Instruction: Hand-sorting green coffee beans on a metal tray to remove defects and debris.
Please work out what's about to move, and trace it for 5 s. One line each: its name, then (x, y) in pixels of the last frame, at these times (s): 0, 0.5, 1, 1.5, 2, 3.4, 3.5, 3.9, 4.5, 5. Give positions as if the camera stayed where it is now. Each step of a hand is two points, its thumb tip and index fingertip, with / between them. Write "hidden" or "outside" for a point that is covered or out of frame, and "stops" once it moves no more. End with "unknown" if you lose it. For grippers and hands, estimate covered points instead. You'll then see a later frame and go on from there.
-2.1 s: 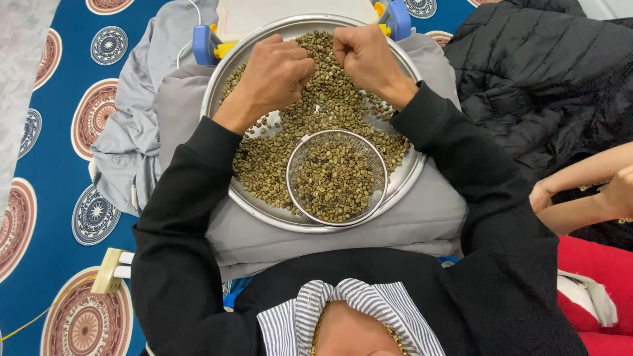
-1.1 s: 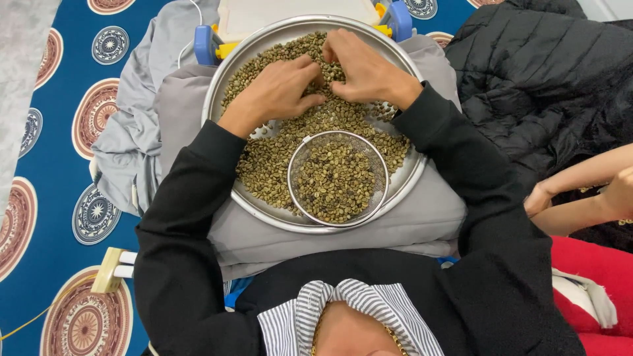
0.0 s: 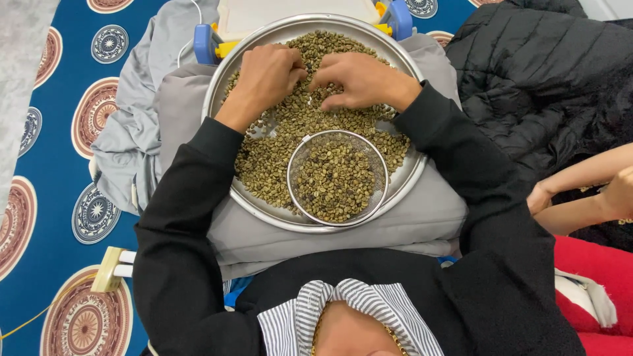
green coffee bean: hidden hidden hidden hidden hidden hidden (320, 83) (353, 148) (345, 156) hidden
left hand: (300, 70)/(295, 68) (311, 73)/(307, 71) (329, 104)/(324, 79) (332, 95)/(330, 86) (331, 89)/(326, 92) (317, 80)/(315, 80) (318, 80)/(318, 82) (344, 151)/(351, 147) (340, 159)/(342, 155) (304, 70)/(301, 74)
right hand: (324, 105)/(317, 90) (339, 67)/(336, 65) (351, 92)/(348, 86) (352, 87)/(352, 80) (346, 88)/(347, 85) (345, 78)/(345, 78) (344, 77)/(344, 76) (345, 82)/(345, 79) (342, 81)/(341, 79) (337, 79)/(342, 74)

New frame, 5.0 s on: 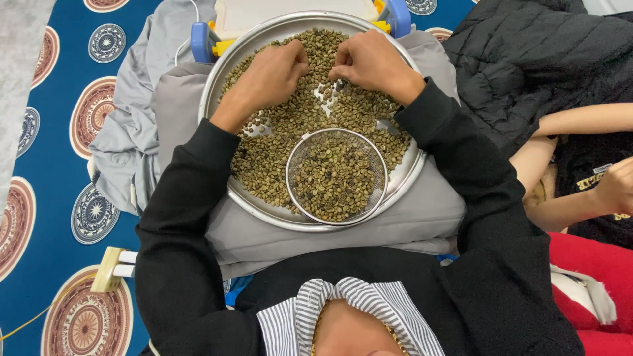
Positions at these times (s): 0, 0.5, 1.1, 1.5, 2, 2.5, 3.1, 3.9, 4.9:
green coffee bean: hidden hidden (334, 84) (337, 140) hidden hidden hidden hidden hidden
left hand: (302, 65)/(299, 69) (309, 78)/(309, 83) (320, 87)/(318, 90) (317, 90)/(313, 87) (317, 78)/(308, 75) (312, 83)/(310, 85) (305, 90)/(307, 89) (326, 123)/(319, 87) (315, 70)/(304, 75)
right hand: (335, 74)/(340, 69) (341, 86)/(336, 81) (345, 83)/(341, 79) (343, 139)/(333, 139) (336, 77)/(335, 66) (337, 82)/(339, 76) (342, 75)/(341, 70) (329, 115)/(332, 81) (330, 74)/(343, 72)

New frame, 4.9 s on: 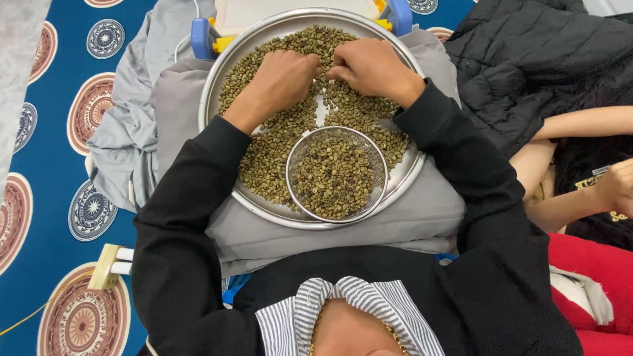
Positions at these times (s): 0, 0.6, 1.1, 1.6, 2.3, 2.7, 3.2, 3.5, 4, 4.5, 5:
green coffee bean: hidden hidden (334, 79) (331, 114) hidden hidden hidden hidden hidden hidden hidden
left hand: (316, 68)/(306, 73) (312, 76)/(319, 68) (313, 84)/(311, 82) (307, 71)/(309, 74) (318, 83)/(311, 77) (316, 86)/(313, 85) (311, 73)/(307, 71) (311, 69)/(310, 72) (328, 102)/(331, 104) (320, 82)/(307, 78) (329, 98)/(326, 88)
right hand: (331, 72)/(345, 70) (343, 75)/(343, 71) (339, 79)/(346, 76) (337, 115)/(331, 113) (341, 85)/(339, 79) (338, 74)/(340, 72) (332, 91)/(331, 76) (335, 90)/(334, 82) (340, 81)/(337, 77) (339, 79)/(339, 73) (342, 75)/(337, 71)

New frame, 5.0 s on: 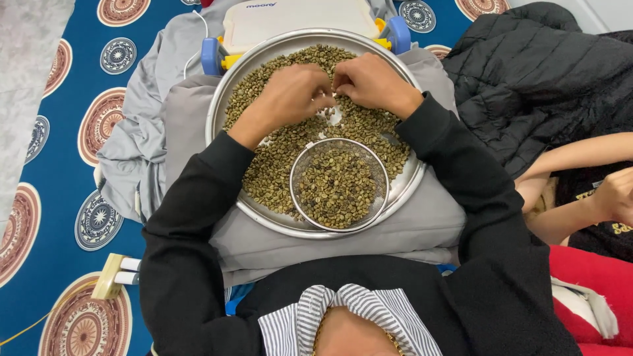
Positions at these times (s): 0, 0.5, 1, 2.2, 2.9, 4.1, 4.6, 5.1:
left hand: (333, 111)/(329, 101) (316, 93)/(315, 94) (317, 88)/(313, 88) (321, 79)/(310, 80) (323, 85)/(309, 86) (316, 69)/(298, 72) (321, 92)/(311, 82) (304, 75)/(302, 77)
right hand: (345, 89)/(341, 85) (343, 91)/(340, 86) (341, 93)/(340, 88) (338, 81)/(346, 78) (343, 84)/(345, 82) (341, 90)/(344, 86) (324, 92)/(326, 80) (335, 81)/(344, 78)

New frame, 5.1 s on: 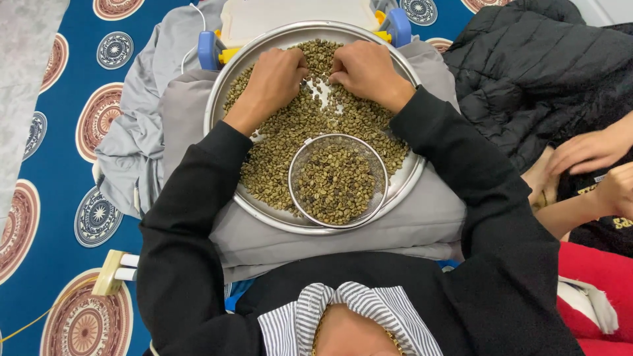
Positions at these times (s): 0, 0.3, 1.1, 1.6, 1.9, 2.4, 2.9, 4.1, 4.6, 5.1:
green coffee bean: hidden (312, 84) (327, 121) hidden hidden hidden hidden hidden hidden hidden
left hand: (302, 70)/(300, 73) (295, 66)/(298, 67) (319, 109)/(313, 101) (307, 76)/(309, 79) (306, 79)/(309, 81) (309, 77)/(306, 74) (315, 101)/(312, 96) (316, 98)/(310, 97) (317, 87)/(314, 89) (317, 102)/(316, 104)
right hand: (333, 76)/(343, 73) (319, 87)/(319, 83) (333, 120)/(328, 121) (330, 120)/(328, 98) (328, 96)/(332, 91) (326, 95)/(326, 93) (333, 90)/(333, 86) (329, 91)/(330, 87) (331, 83)/(331, 79) (331, 98)/(331, 96)

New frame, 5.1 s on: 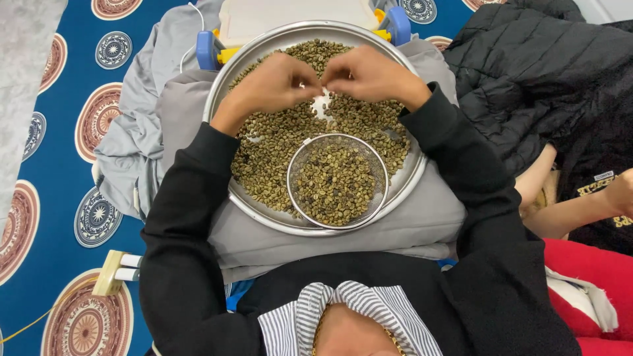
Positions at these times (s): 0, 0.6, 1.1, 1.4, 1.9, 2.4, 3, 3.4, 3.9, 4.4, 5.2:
green coffee bean: hidden hidden hidden hidden hidden (327, 75) (322, 130) hidden hidden hidden hidden
left hand: (315, 100)/(314, 102) (302, 69)/(297, 70) (299, 69)/(300, 68) (312, 76)/(306, 75) (320, 80)/(312, 83) (323, 86)/(323, 85) (291, 91)/(291, 83) (297, 102)/(300, 84) (304, 82)/(310, 77) (309, 80)/(304, 78) (307, 74)/(300, 75)
right hand: (329, 95)/(329, 94) (321, 78)/(327, 71) (330, 69)/(332, 66) (330, 73)/(333, 72) (334, 79)/(337, 75) (335, 73)/(337, 70) (330, 131)/(323, 128) (315, 97)/(324, 43) (326, 84)/(325, 76) (327, 80)/(324, 76) (328, 79)/(326, 75)

